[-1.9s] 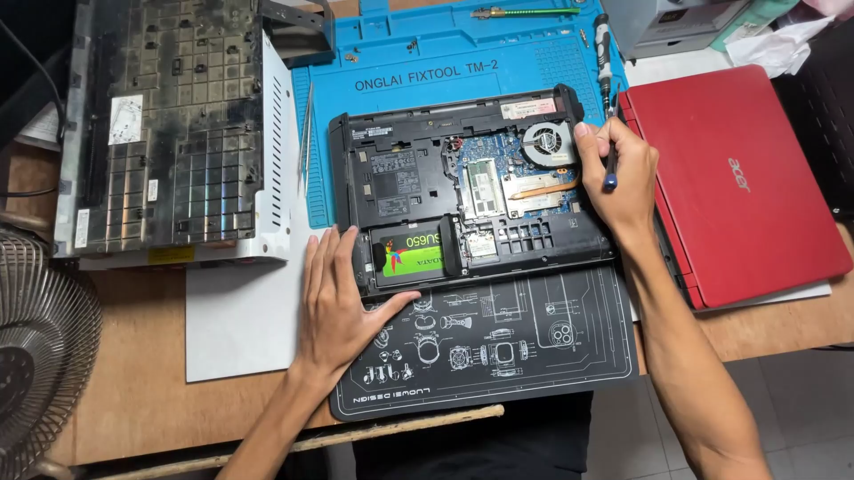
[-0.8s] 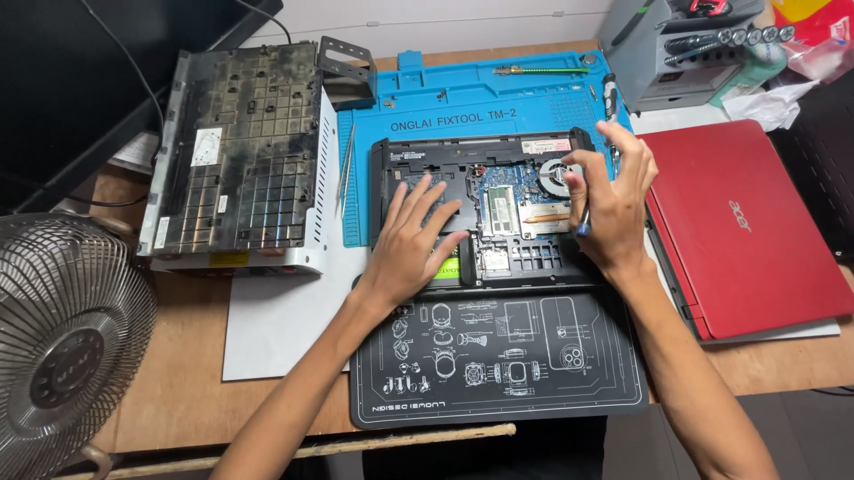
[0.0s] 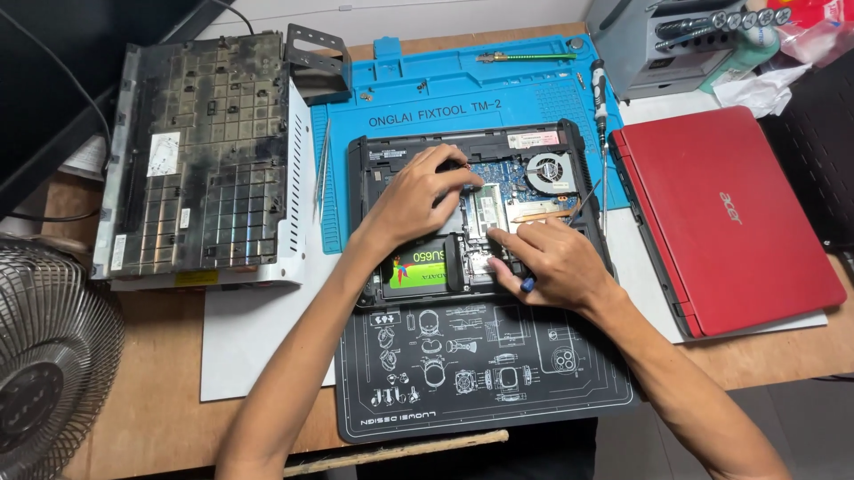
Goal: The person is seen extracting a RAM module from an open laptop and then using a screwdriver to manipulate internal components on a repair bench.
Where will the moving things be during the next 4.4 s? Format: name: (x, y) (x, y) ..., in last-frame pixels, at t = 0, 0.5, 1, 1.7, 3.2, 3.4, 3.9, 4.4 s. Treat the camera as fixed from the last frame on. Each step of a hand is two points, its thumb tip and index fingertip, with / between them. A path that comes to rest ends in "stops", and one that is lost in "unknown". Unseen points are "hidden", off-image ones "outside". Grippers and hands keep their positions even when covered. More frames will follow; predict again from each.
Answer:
left hand: (456, 187)/(473, 188) (463, 197)/(474, 194) (460, 196)/(473, 195) (463, 196)/(474, 193) (476, 204)/(473, 186) (476, 208)/(473, 188) (481, 227)/(473, 189) (487, 242)/(475, 187)
right hand: (493, 261)/(492, 238) (477, 289)/(489, 240) (476, 304)/(487, 238) (475, 302)/(489, 239) (480, 290)/(490, 238) (481, 288)/(491, 238) (484, 284)/(492, 241) (487, 279)/(492, 240)

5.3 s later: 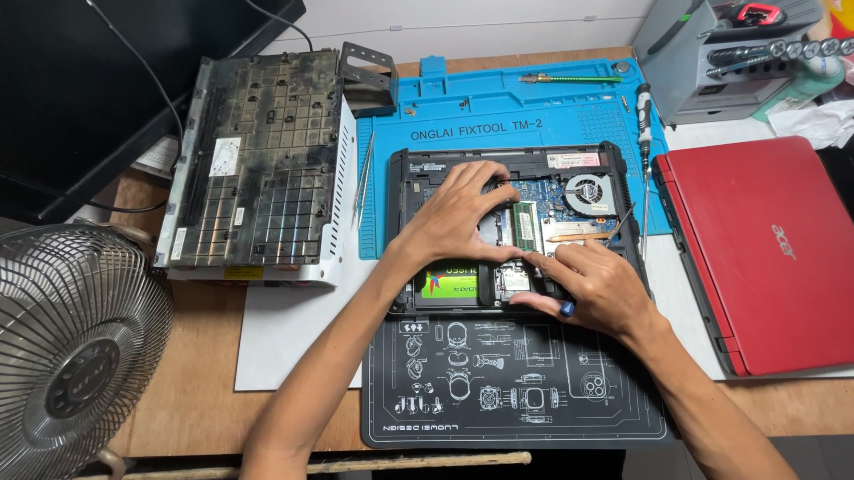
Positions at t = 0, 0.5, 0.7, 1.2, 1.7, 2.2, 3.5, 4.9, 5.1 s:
blue-capped precision screwdriver: (570, 304) (570, 303) (571, 304) (571, 304) (569, 303) (570, 304) (582, 298) (583, 284) (583, 280)
left hand: (520, 256)/(514, 205) (519, 256)/(516, 204) (519, 256)/(516, 202) (519, 258)/(518, 203) (519, 259)/(521, 201) (519, 258)/(519, 201) (520, 258)/(510, 207) (508, 218)/(500, 219) (508, 219)/(499, 220)
right hand: (517, 293)/(524, 256) (519, 292)/(526, 257) (519, 292)/(525, 257) (519, 291)/(523, 257) (519, 290)/(524, 257) (520, 291)/(525, 257) (557, 246)/(547, 240) (556, 242)/(555, 211) (554, 239)/(555, 207)

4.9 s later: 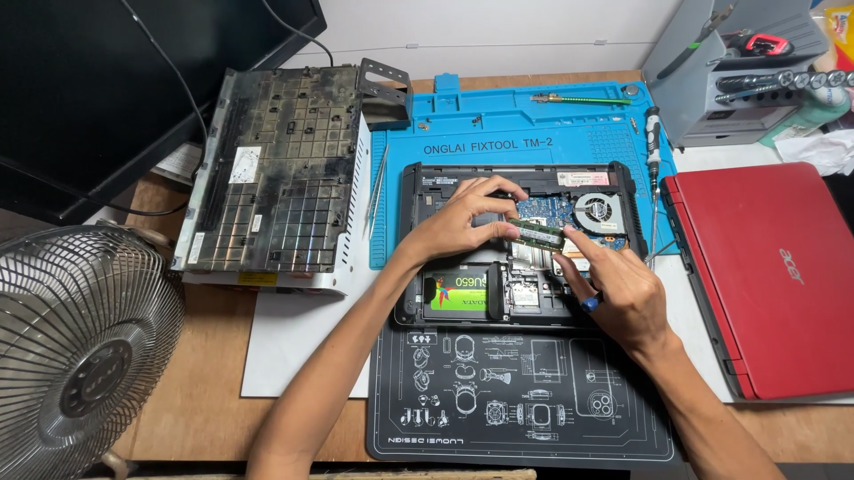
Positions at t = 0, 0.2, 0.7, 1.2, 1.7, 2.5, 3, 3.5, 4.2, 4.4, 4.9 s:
green RAM module: (538, 235) (537, 234) (537, 234) (539, 235) (529, 161) (480, 102) stops
blue-capped precision screwdriver: (594, 300) (593, 297) (593, 293) (592, 292) (571, 194) (514, 101) (572, 180) (553, 240) (526, 272) stops
left hand: (520, 233)/(511, 234) (520, 234)/(511, 234) (520, 234)/(504, 234) (522, 233)/(503, 236) (460, 161)/(458, 155) (463, 164)/(460, 158) (465, 166)/(464, 161) (469, 169)/(466, 166) stops
right hand: (566, 258)/(567, 227) (565, 255)/(567, 224) (563, 254)/(565, 223) (561, 255)/(564, 227) (554, 182)/(557, 152) (511, 104)/(507, 77) (587, 165)/(560, 153) (559, 242)/(551, 221) (524, 278)/(518, 245) (522, 282)/(519, 249) (518, 285)/(518, 250)

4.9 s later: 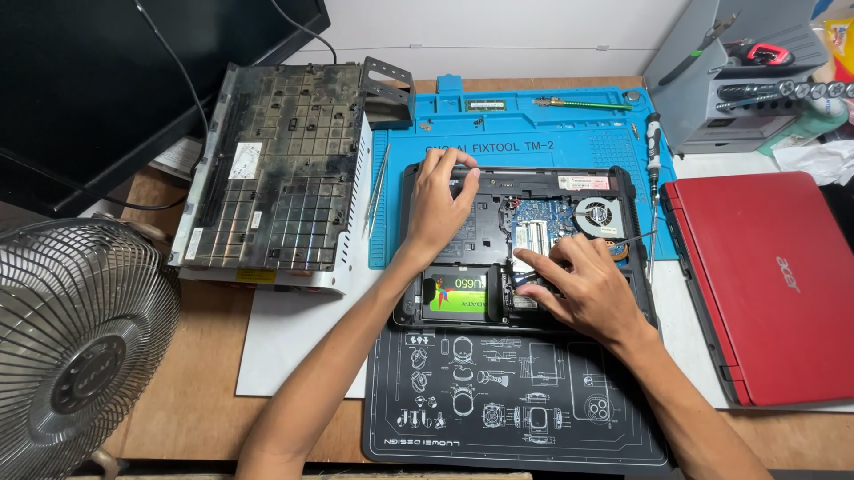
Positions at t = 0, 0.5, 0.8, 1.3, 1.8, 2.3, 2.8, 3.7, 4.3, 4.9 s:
blue-capped precision screwdriver: (527, 277) (526, 278) (526, 279) (526, 278) (526, 278) (526, 277) (529, 245) (519, 252) stops
right hand: (519, 288)/(520, 253) (519, 288)/(520, 255) (519, 286)/(520, 254) (517, 288)/(520, 256) (519, 284)/(521, 256) (520, 284)/(521, 257) (554, 253)/(534, 231) (553, 260)/(522, 241) stops

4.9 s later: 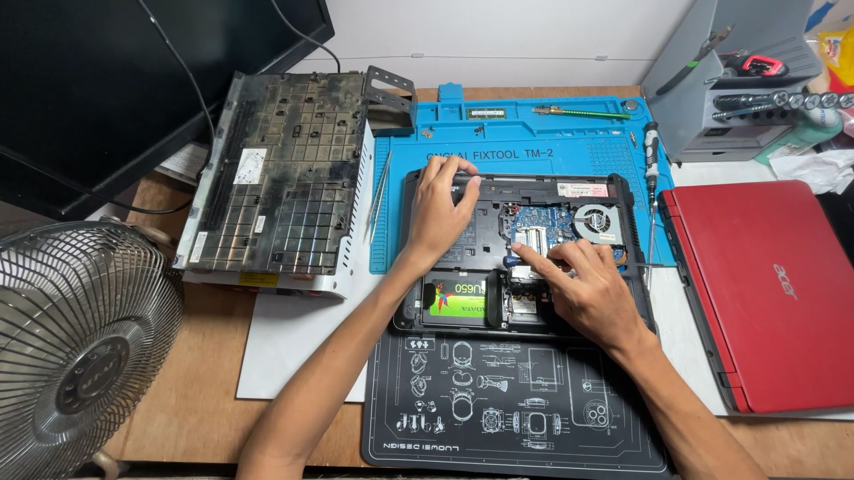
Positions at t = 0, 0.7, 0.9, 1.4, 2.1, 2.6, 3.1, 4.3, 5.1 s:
blue-capped precision screwdriver: (516, 260) (516, 260) (516, 260) (517, 258) (514, 259) (513, 259) (513, 260) (507, 243) (477, 202)
left hand: (475, 181)/(474, 178) (475, 181)/(474, 178) (474, 181)/(474, 178) (459, 185)/(464, 181) (416, 228)/(427, 204) (416, 229)/(426, 205) (416, 229)/(421, 201) (409, 226)/(416, 200) (406, 227)/(413, 202)
right hand: (556, 267)/(520, 247) (556, 267)/(520, 248) (557, 267)/(521, 247) (556, 266)/(520, 247) (555, 268)/(518, 250) (555, 267)/(517, 249) (554, 267)/(517, 250) (556, 241)/(518, 233) (469, 222)/(474, 196)

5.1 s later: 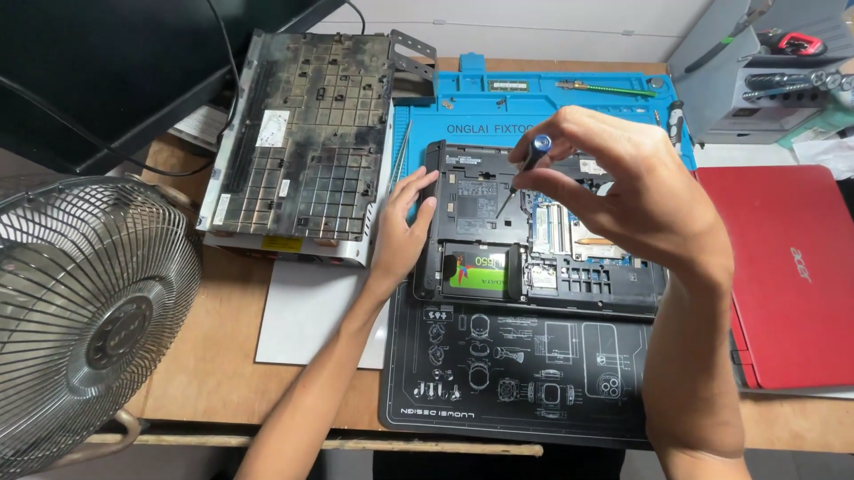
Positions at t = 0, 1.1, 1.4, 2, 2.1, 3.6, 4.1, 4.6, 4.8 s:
blue-capped precision screwdriver: (526, 168) (534, 173) (535, 174) (528, 180) (521, 184) (485, 210) (482, 211) (475, 219) (472, 220)
right hand: (516, 188)/(522, 162) (525, 194)/(532, 170) (523, 196)/(534, 174) (518, 205)/(522, 178) (511, 207)/(516, 181) (480, 227)/(478, 208) (478, 230)/(476, 211) (473, 235)/(468, 211) (469, 238)/(462, 212)

